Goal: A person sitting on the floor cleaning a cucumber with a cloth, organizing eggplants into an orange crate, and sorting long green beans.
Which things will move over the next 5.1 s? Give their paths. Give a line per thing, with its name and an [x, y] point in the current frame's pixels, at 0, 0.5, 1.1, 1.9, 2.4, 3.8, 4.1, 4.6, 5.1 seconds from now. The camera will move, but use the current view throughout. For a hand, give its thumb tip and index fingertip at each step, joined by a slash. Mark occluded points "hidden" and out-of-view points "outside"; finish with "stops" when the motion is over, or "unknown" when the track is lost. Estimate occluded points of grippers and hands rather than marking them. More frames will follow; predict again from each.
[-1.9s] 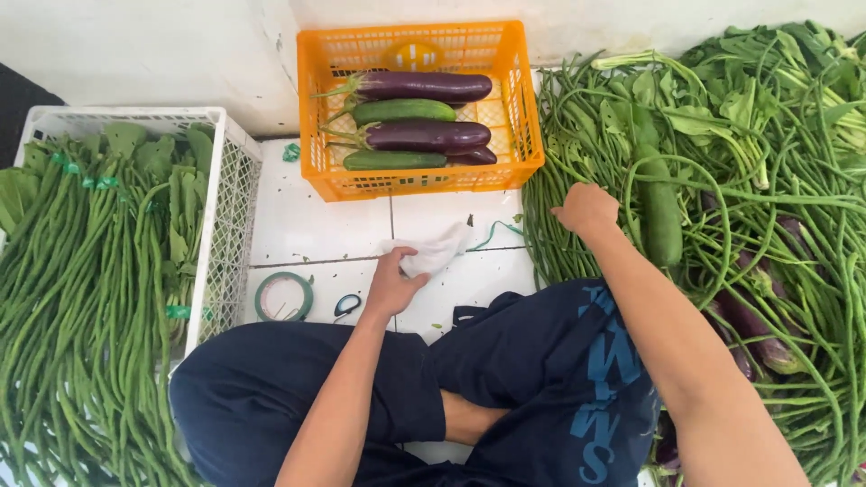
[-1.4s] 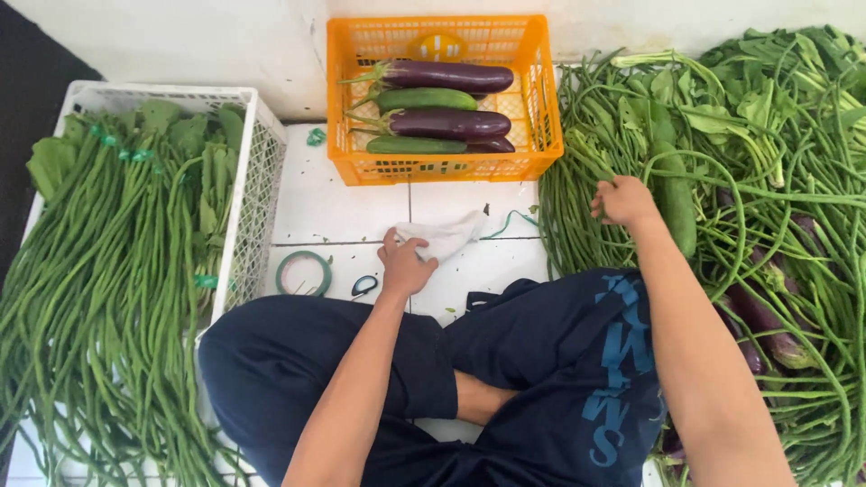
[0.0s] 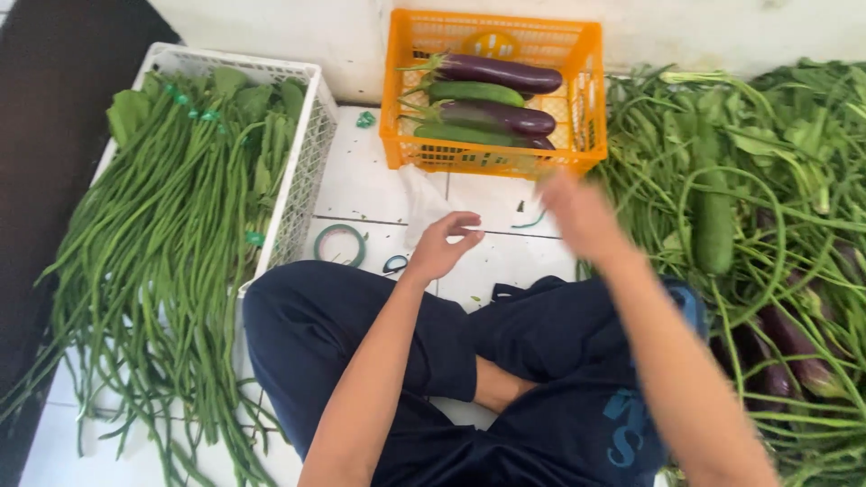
loose bunch of long green beans: [541, 183] [472, 230] [464, 229] [451, 219] [447, 221] stops
left hand: [480, 238]/[478, 219] [222, 266]/[222, 238] [199, 346]/[125, 278] [113, 143]/[99, 128] [159, 124]/[139, 106] [202, 154]/[181, 159] [159, 150]/[151, 136] [237, 221]/[208, 183] [228, 268]/[190, 215]
right hand: [546, 192]/[542, 201] [500, 241]/[508, 256] [497, 243]/[497, 247] [482, 233]/[487, 236] [479, 230]/[482, 238] [477, 231]/[478, 235] [478, 232]/[478, 236] stops

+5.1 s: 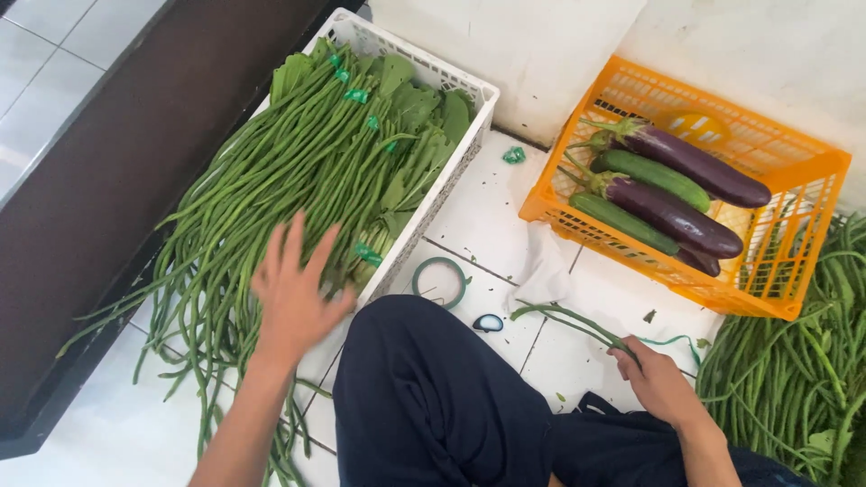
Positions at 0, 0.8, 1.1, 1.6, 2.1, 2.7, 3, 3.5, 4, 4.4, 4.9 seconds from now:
left hand: [349, 294]/[336, 226] [323, 317]/[287, 221] [321, 242]/[301, 197] [375, 209]/[373, 173] [391, 147]/[386, 128] [392, 148]/[392, 140] [394, 145]/[395, 141] [398, 153]/[386, 146] [396, 147]/[394, 144] [395, 148]/[396, 145] [388, 144]/[386, 138]

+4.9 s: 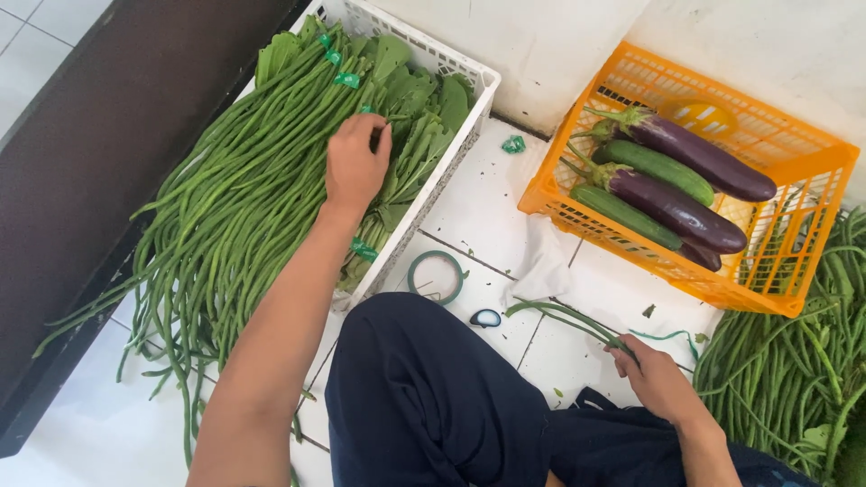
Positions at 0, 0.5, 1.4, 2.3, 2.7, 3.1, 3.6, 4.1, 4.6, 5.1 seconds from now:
loose bunch of long green beans: [578, 317] [578, 314] [574, 317] [580, 316] [583, 316] [609, 307] [612, 323] [604, 324] [600, 326] [581, 344]
taped bundle of long beans: [349, 195] [345, 193] [334, 192] [303, 182] [316, 187] stops
left hand: [384, 132]/[382, 126] [376, 128]/[373, 128] [364, 142]/[359, 121] [323, 160]/[344, 107] [363, 163]/[356, 117] [522, 296]/[534, 297] [564, 272]/[589, 266] [590, 291]/[593, 282] [567, 277]/[571, 264] [539, 261]/[573, 267]
right hand: [622, 356]/[610, 354] [622, 354]/[610, 351] [617, 357]/[609, 353] [625, 355]/[614, 351] [625, 358]/[616, 354] [645, 351]/[637, 364] [647, 378]/[626, 381] [643, 380]/[627, 379] [644, 381]/[626, 383] [615, 403]/[601, 406]

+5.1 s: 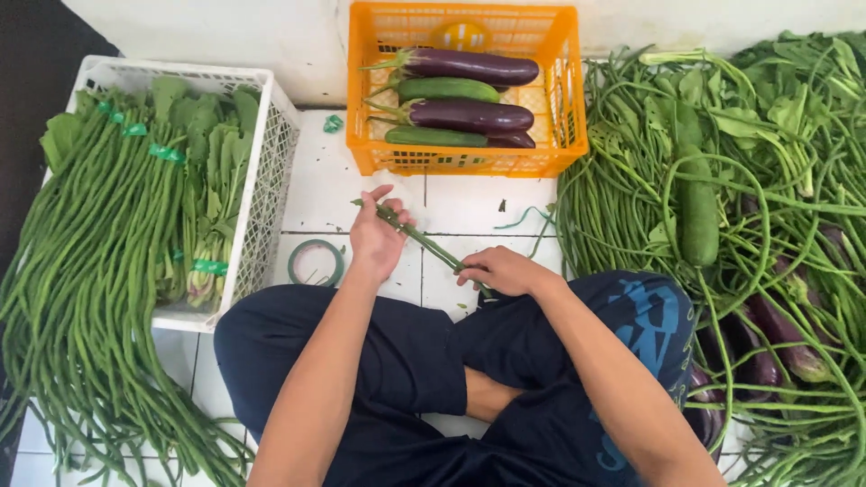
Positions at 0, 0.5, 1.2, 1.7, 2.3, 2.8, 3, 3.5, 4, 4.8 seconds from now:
loose bunch of long green beans: [422, 241] [398, 223] [426, 234] [437, 225] [397, 226] [401, 231] [399, 236] [413, 241] [431, 243] [417, 231]
left hand: [357, 193]/[386, 185] [353, 182]/[382, 195] [413, 179]/[427, 196] [433, 191]/[450, 206] [282, 170]/[314, 196] [336, 165]/[361, 193] [356, 168]/[373, 198] [417, 182]/[449, 205] [451, 218]/[457, 239] [423, 187]/[428, 218]
right hand: [466, 272]/[463, 281] [623, 164]/[627, 146] [531, 188]/[509, 183] [431, 230]/[446, 219] [439, 261]/[451, 251] [617, 202]/[639, 218] [584, 203]/[598, 201] [474, 253]/[447, 249] [459, 240]/[446, 234] [435, 246]/[441, 277]

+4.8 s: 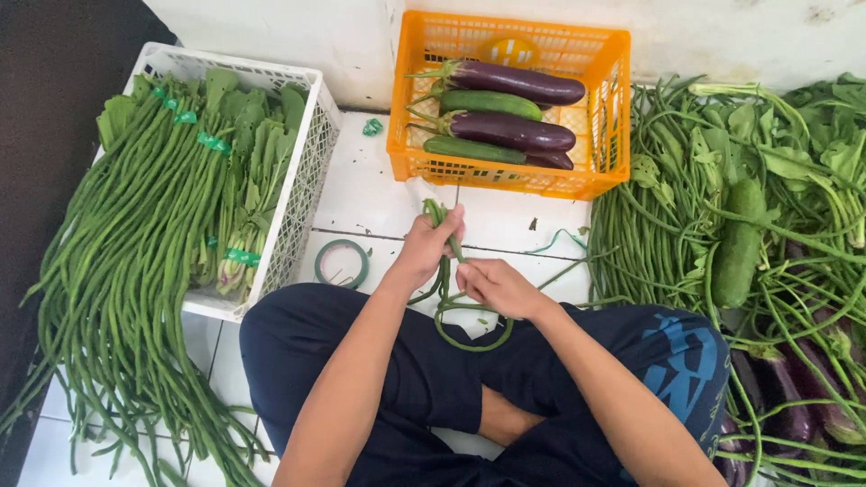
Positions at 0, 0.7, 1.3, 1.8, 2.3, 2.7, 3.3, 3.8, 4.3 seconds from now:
loose bunch of long green beans: [448, 248] [391, 209] [426, 239] [426, 238] [426, 233] [428, 233] [438, 251] [449, 236] [456, 240]
left hand: [459, 204]/[461, 236] [286, 172]/[321, 200] [364, 181]/[385, 210] [399, 173]/[409, 211] [403, 173]/[411, 211] [408, 174]/[416, 212] [432, 184]/[436, 218] [463, 208]/[465, 219] [475, 209]/[469, 233]
right hand: [465, 264]/[467, 296] [598, 244]/[587, 228] [731, 328]/[748, 280] [627, 211]/[632, 200] [628, 179]/[635, 176] [627, 186]/[626, 187] [574, 209]/[561, 202] [468, 239]/[466, 231] [477, 229]/[469, 215]

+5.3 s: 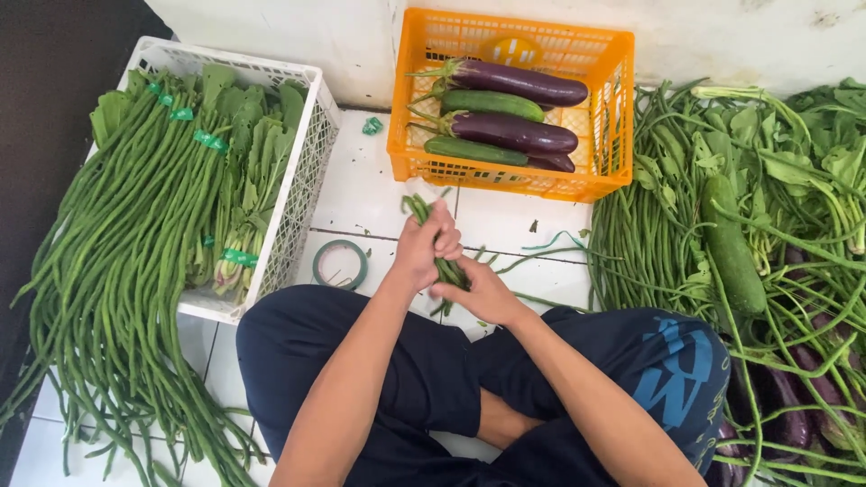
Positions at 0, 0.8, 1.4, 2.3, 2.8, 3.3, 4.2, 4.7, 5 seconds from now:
loose bunch of long green beans: [447, 265] [389, 232] [417, 247] [421, 248] [423, 247] [428, 256] stops
left hand: [439, 198]/[442, 231] [292, 177]/[324, 202] [360, 173]/[381, 209] [381, 177]/[394, 210] [386, 174]/[398, 208] [424, 184]/[438, 206] [427, 188]/[417, 206] [403, 176]/[400, 211] [414, 181]/[407, 208]
right hand: [439, 290]/[441, 281] [499, 280]/[513, 281] [615, 223]/[637, 217] [694, 195]/[694, 195] [793, 167]/[787, 173] [565, 222]/[561, 216] [459, 290]/[464, 305] [563, 255]/[544, 226] [616, 218]/[623, 225]

